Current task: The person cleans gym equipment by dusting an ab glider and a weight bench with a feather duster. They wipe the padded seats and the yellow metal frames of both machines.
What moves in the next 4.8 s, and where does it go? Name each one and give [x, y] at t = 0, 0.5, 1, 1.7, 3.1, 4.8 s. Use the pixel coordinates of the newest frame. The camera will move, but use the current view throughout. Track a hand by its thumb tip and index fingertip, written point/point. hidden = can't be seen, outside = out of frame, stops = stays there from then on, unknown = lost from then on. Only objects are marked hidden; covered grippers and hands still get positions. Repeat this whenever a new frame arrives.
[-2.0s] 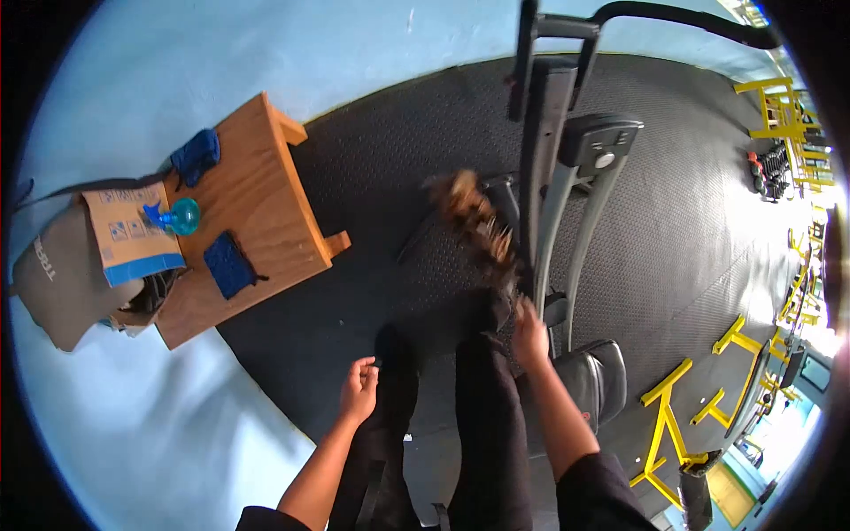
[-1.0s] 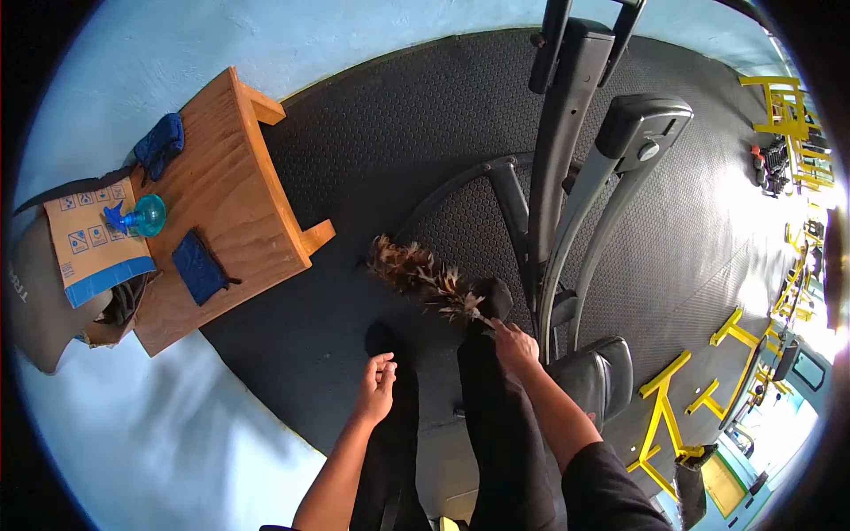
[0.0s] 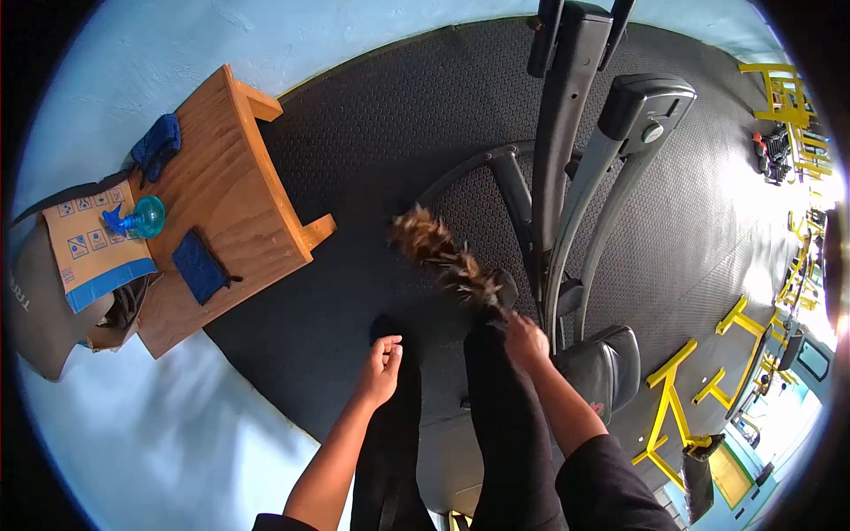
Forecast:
brown feather duster: [449, 262] [490, 210] [406, 277] [496, 190] [454, 424] [585, 528]
left hand: [399, 347]/[400, 339] [410, 350]/[409, 341] [411, 339]/[409, 329] [408, 340]/[409, 333] [281, 467]/[280, 460] [615, 490]/[614, 482]
right hand: [510, 328]/[509, 314] [508, 308]/[509, 294] [484, 303]/[482, 293] [474, 276]/[477, 272] [477, 476]/[483, 474] outside

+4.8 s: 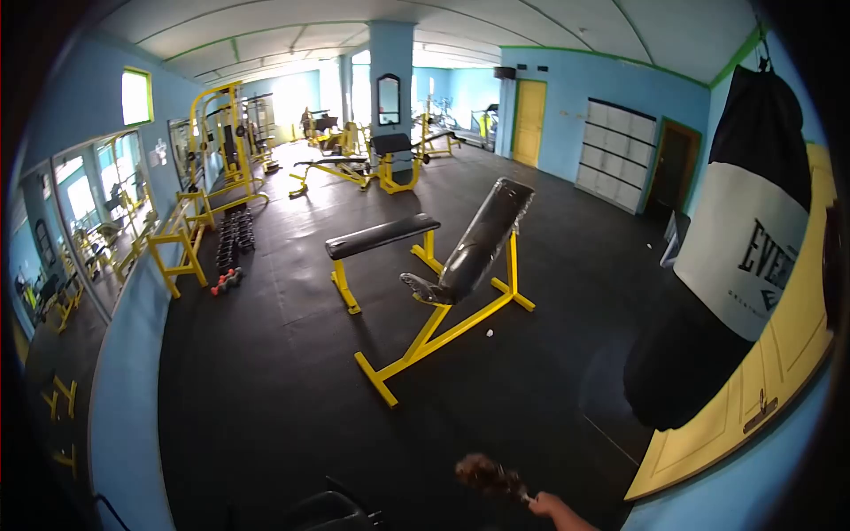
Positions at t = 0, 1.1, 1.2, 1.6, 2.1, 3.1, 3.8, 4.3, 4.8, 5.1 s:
brown feather duster: [494, 478] [471, 313] [469, 302] [449, 265] [418, 271] [440, 296] [447, 288] [463, 305] [445, 318] [434, 290]

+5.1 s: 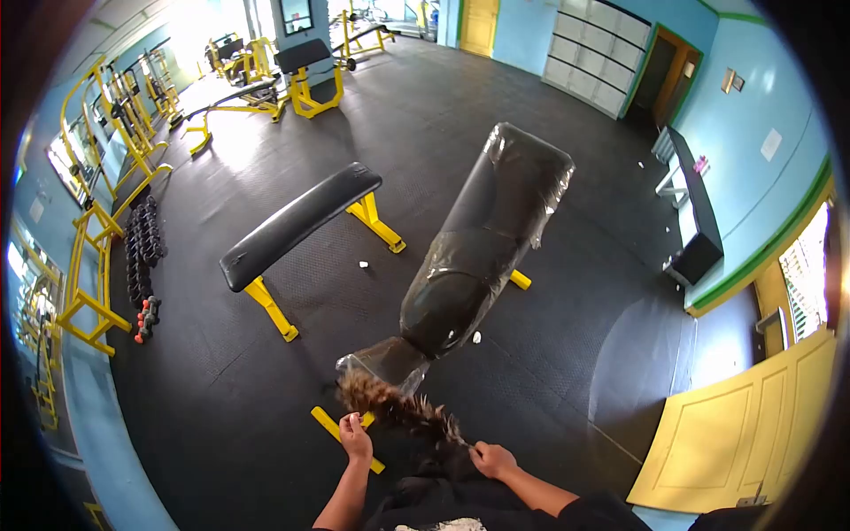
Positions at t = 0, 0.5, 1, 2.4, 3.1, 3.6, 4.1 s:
brown feather duster: [404, 410] [393, 374] [434, 296] [448, 243] [520, 220] [496, 177] [524, 209]
left hand: [353, 415]/[358, 415] [350, 426]/[349, 423] [399, 400]/[393, 395] [449, 327]/[440, 321] [453, 287]/[449, 282] [485, 255]/[478, 249] [510, 236]/[502, 230]
right hand: [470, 451]/[478, 452] [475, 412]/[474, 407] [484, 357]/[478, 344] [504, 296]/[493, 285] [573, 291]/[573, 275] [550, 209]/[540, 202] [592, 264]/[587, 249]

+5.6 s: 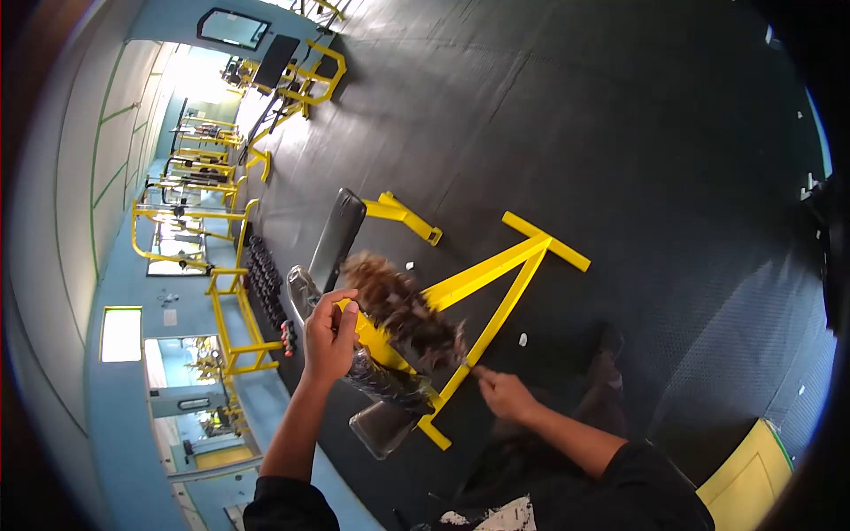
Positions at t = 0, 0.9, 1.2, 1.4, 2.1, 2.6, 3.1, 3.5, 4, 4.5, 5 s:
brown feather duster: [408, 315] [463, 277] [470, 270] [472, 267] [538, 241] [541, 220] [547, 231] [571, 240] [513, 211] [396, 268] [388, 264]
left hand: [351, 306]/[354, 297] [361, 313]/[361, 305] [358, 312]/[356, 306] [397, 338]/[388, 338] [479, 262]/[465, 248] [489, 272]/[473, 260] [489, 270]/[473, 261] [489, 277]/[474, 264] [483, 273]/[474, 266] [439, 285]/[426, 299] [440, 299]/[432, 312]
right hand: [480, 384]/[471, 368] [528, 334]/[524, 328] [527, 325]/[525, 319] [532, 314]/[530, 310] [561, 276]/[562, 273] [561, 245]/[560, 243] [569, 259]/[571, 264] [592, 270]/[592, 277] [551, 220]/[554, 218] [454, 205]/[446, 217] [449, 175]/[435, 190]

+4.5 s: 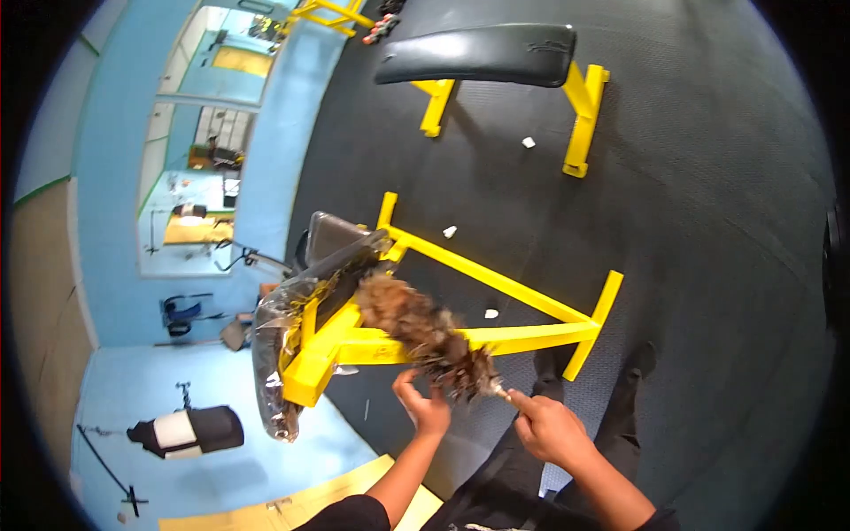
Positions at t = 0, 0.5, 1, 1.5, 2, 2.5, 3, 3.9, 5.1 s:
brown feather duster: [429, 340] [408, 370] [418, 336] [565, 318] [632, 305] [601, 302] [592, 287] [463, 319] [421, 398]
left hand: [439, 376]/[416, 371] [421, 390]/[410, 375] [420, 377]/[418, 368] [471, 337]/[465, 324] [472, 331]/[465, 322] [470, 334]/[462, 323] [468, 332]/[459, 323] [465, 347]/[454, 354] [438, 454]/[451, 450]
right hand: [522, 421]/[516, 393] [556, 435]/[537, 411] [537, 393]/[526, 378] [621, 370]/[617, 362] [668, 353]/[669, 344] [642, 333]/[640, 326] [633, 305]/[633, 306] [552, 402]/[546, 390] [466, 488]/[436, 461]

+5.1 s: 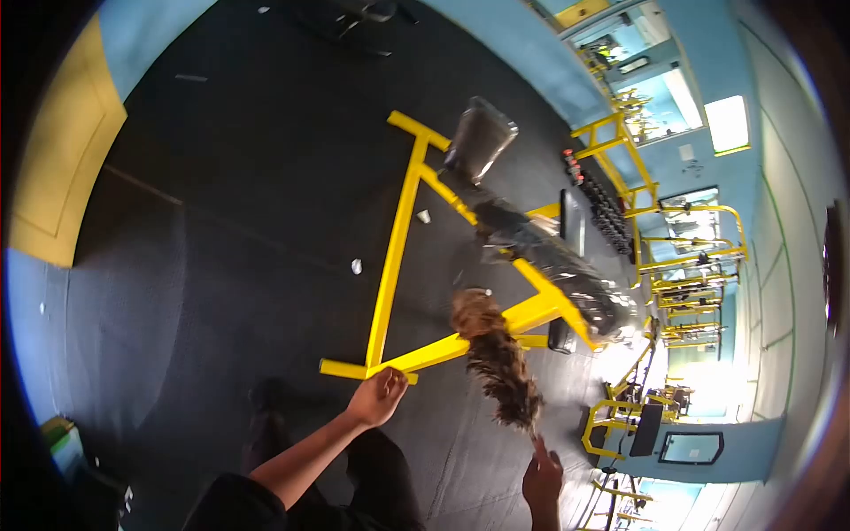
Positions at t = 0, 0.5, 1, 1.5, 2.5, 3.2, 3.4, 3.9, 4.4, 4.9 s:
brown feather duster: [499, 362] [399, 364] [361, 396] [324, 376] [397, 352] [385, 309] [403, 305] [445, 317] [475, 318] [399, 340]
left hand: [406, 381]/[400, 384] [347, 388]/[346, 392] [322, 409]/[321, 412] [278, 404]/[278, 407] [269, 361]/[266, 361] [304, 242]/[301, 236] [304, 208]/[305, 203] [431, 155]/[452, 145] [462, 200]/[482, 187] [463, 200]/[483, 187]
right hand: [540, 458]/[546, 433] [432, 416]/[427, 393] [382, 433]/[377, 419] [356, 422]/[352, 408] [392, 412]/[398, 392] [349, 344]/[361, 339] [357, 326]/[371, 325] [374, 297]/[407, 302] [383, 312]/[404, 317] [348, 325]/[363, 335]

